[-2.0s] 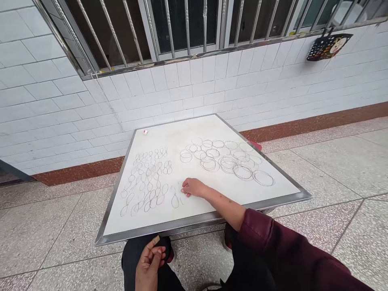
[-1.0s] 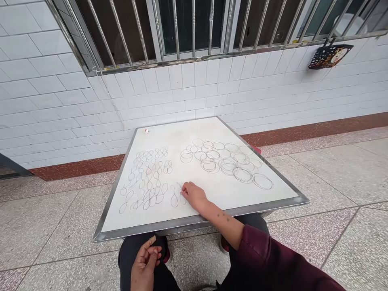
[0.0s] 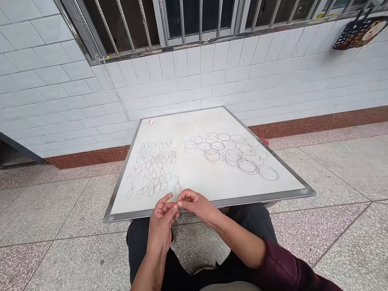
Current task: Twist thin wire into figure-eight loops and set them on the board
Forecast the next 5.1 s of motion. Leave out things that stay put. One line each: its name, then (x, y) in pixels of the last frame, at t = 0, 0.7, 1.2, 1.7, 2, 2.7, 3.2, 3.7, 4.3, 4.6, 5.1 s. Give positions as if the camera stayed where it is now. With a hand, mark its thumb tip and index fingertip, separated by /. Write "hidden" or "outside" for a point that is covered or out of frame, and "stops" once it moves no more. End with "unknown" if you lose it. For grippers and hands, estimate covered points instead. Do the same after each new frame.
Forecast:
thin wire figure-eight loop: (180, 210) (182, 213) (181, 209) (182, 204) (185, 205) (188, 210) (189, 212) (187, 209) (184, 218) (183, 219) (186, 204)
left hand: (178, 203)/(173, 194) (181, 208)/(174, 196) (182, 207)/(174, 195) (184, 202)/(174, 194) (186, 205)/(176, 195) (186, 207)/(177, 196) (189, 210)/(179, 196) (186, 209)/(176, 196) (183, 210)/(172, 198) (181, 210)/(169, 198) (185, 198)/(176, 190)
right hand: (178, 204)/(180, 203) (177, 205)/(181, 205) (179, 207)/(182, 202) (182, 203)/(183, 199) (184, 198)/(182, 199) (184, 198)/(185, 203) (185, 197)/(185, 203) (184, 197)/(183, 204) (182, 224)/(181, 214) (184, 222)/(178, 214) (186, 198)/(186, 199)

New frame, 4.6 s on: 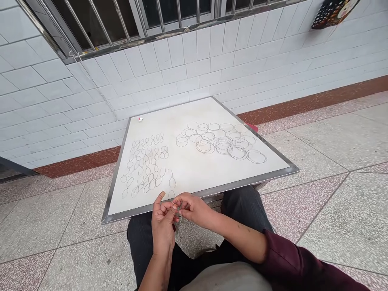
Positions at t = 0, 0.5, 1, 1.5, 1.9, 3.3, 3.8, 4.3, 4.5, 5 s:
thin wire figure-eight loop: (178, 211) (180, 196) (182, 180) (179, 180) (178, 180) (176, 175) stops
thin wire ring: hidden hidden hidden hidden hidden (204, 146) (204, 146) (205, 143) (206, 142) (211, 140)
left hand: (175, 203)/(164, 193) (179, 191)/(170, 185) (172, 185)/(168, 177) (169, 186)/(165, 176) (167, 186)/(165, 176) (159, 224)/(162, 219) unknown
right hand: (179, 214)/(174, 207) (180, 191)/(180, 192) (183, 175)/(181, 177) (182, 174)/(181, 175) (180, 180)/(179, 176) (214, 189)/(211, 190) (212, 155)/(210, 154) unknown

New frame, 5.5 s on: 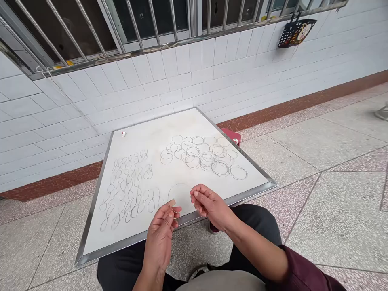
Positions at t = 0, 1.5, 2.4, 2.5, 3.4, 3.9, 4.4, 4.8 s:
thin wire ring: (180, 198) (175, 247) (171, 256) (171, 256) (163, 248) (167, 252) stops
left hand: (171, 210)/(174, 203) (173, 252)/(178, 249) (162, 251)/(164, 233) (163, 252)/(161, 230) (166, 255)/(156, 229) (177, 257)/(167, 229) (175, 256)/(169, 228) (174, 255)/(168, 229)
right hand: (194, 192)/(192, 196) (176, 237)/(173, 238) (187, 240)/(184, 240) (187, 241)/(184, 241) (173, 261)/(170, 251) (175, 260)/(176, 254) (174, 258)/(177, 252) (174, 272)/(171, 253)

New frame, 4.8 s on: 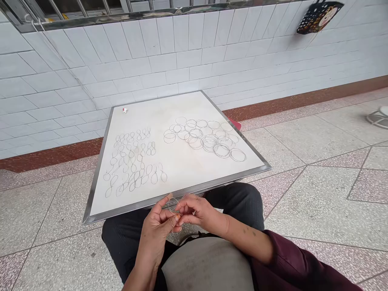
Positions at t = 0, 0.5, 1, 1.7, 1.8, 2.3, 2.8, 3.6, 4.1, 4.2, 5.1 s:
thin wire ring: (173, 208) (172, 209) (171, 205) (168, 207) (168, 207) (167, 208) (164, 208) (168, 213) (175, 214) stops
left hand: (180, 212)/(171, 195) (179, 211)/(172, 195) (175, 207)/(167, 192) (170, 204)/(160, 193) (170, 204)/(159, 193) (167, 204)/(157, 192) (164, 204)/(155, 195) (168, 208)/(159, 198) (174, 210)/(165, 198) (174, 210)/(165, 198) (184, 219)/(173, 193)
right hand: (179, 226)/(175, 212) (177, 225)/(165, 206) (174, 218)/(171, 200) (174, 213)/(172, 213) (174, 212)/(171, 214) (173, 213)/(172, 214) (168, 212)/(170, 212) (173, 212)/(174, 216) (177, 218)/(178, 215) (177, 216)/(178, 214) (180, 216)/(170, 210)

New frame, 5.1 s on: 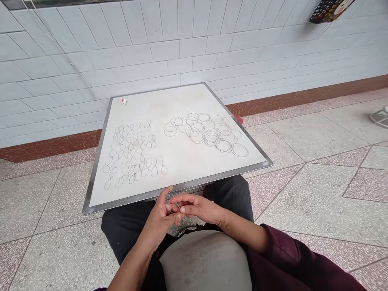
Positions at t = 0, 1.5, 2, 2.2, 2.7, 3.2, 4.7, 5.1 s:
left hand: (184, 212)/(173, 186) (178, 208)/(167, 189) (177, 207)/(167, 189) (177, 207)/(167, 190) (176, 207)/(166, 190) stops
right hand: (180, 209)/(170, 203) (181, 206)/(180, 194) (180, 206)/(179, 193) (181, 211)/(180, 194) (179, 210)/(179, 195) (178, 208)/(178, 193) (172, 208)/(177, 205) (173, 206)/(178, 204)

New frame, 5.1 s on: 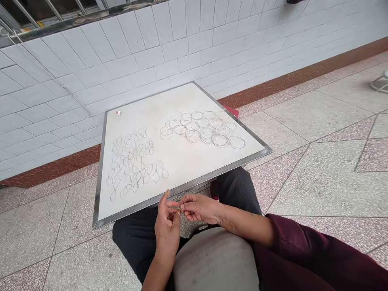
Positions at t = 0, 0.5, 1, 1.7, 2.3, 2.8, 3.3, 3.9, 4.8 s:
thin wire ring: (180, 208) (183, 207) (183, 203) (181, 208) (181, 207) (180, 207) (181, 208) (179, 205) (182, 196)
right hand: (177, 209)/(182, 206) (178, 209)/(183, 207) (180, 207)/(183, 205) (181, 207)/(182, 207) (181, 206)/(183, 204) (181, 206)/(184, 206) (182, 206)/(184, 205) (181, 204)/(182, 205) (184, 194)/(177, 195)

